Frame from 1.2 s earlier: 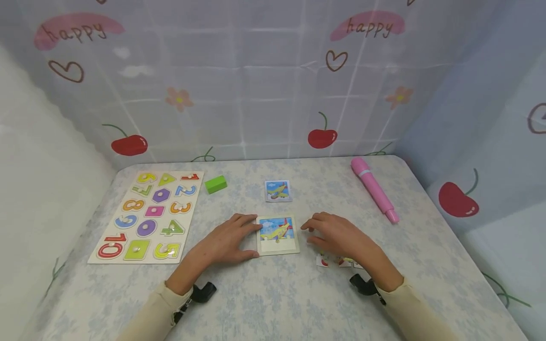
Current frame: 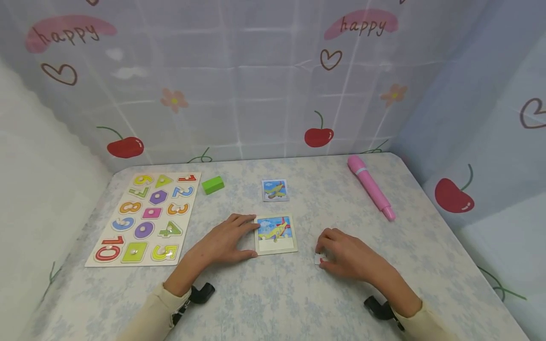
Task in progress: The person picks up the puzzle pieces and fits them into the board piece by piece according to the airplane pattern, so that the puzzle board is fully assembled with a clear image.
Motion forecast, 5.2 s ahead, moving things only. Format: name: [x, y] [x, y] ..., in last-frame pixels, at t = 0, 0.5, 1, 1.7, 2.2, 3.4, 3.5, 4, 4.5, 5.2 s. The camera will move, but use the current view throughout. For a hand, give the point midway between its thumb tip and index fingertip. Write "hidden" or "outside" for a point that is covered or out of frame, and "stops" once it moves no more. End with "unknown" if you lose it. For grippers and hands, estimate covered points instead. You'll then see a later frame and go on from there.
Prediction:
white jigsaw piece with red mark: [320, 259] [311, 249] [291, 238] [267, 241] [264, 244] stops
right hand: [323, 261] [314, 249] [293, 238] [270, 242] [268, 247] [266, 247] [266, 247] [270, 241] [293, 231] [328, 233]

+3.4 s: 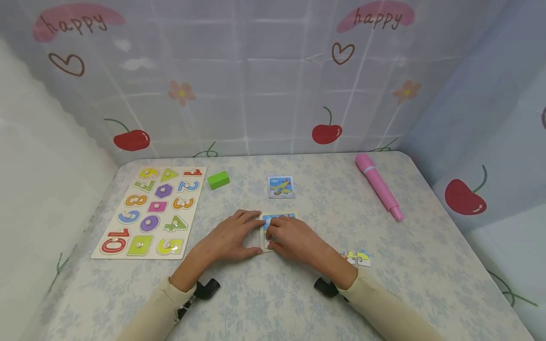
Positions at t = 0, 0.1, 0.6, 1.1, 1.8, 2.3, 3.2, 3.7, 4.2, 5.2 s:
red and yellow jigsaw piece: [351, 257] [351, 257] [351, 257] [351, 257] [351, 257] [351, 257] [348, 256] [344, 250] [331, 242] [299, 225]
right hand: [271, 244] [271, 244] [276, 238] [299, 229] [334, 232] [346, 242] [350, 258] [347, 253] [334, 245] [301, 230]

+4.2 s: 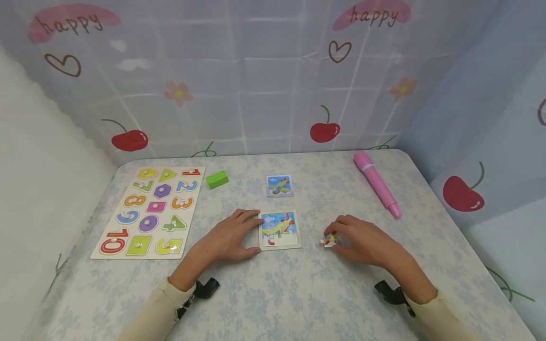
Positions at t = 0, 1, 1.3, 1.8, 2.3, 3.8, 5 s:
red and yellow jigsaw piece: [329, 241] [297, 224] [289, 230] [282, 236] stops
right hand: [332, 244] [299, 229] [294, 233] [285, 242] [284, 243] [290, 238] [347, 240]

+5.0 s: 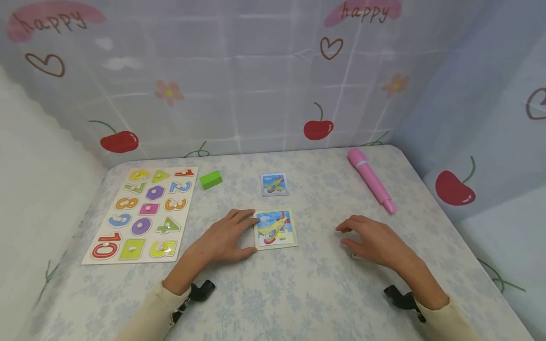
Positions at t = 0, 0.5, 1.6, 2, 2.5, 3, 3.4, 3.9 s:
yellow, blue and white jigsaw piece: [355, 254] [357, 251] [353, 248] [332, 238] [311, 229] [296, 228] [288, 236] [287, 237]
right hand: [343, 238] [357, 252] [354, 251] [335, 242] [315, 234] [299, 233] [291, 241] [291, 242]

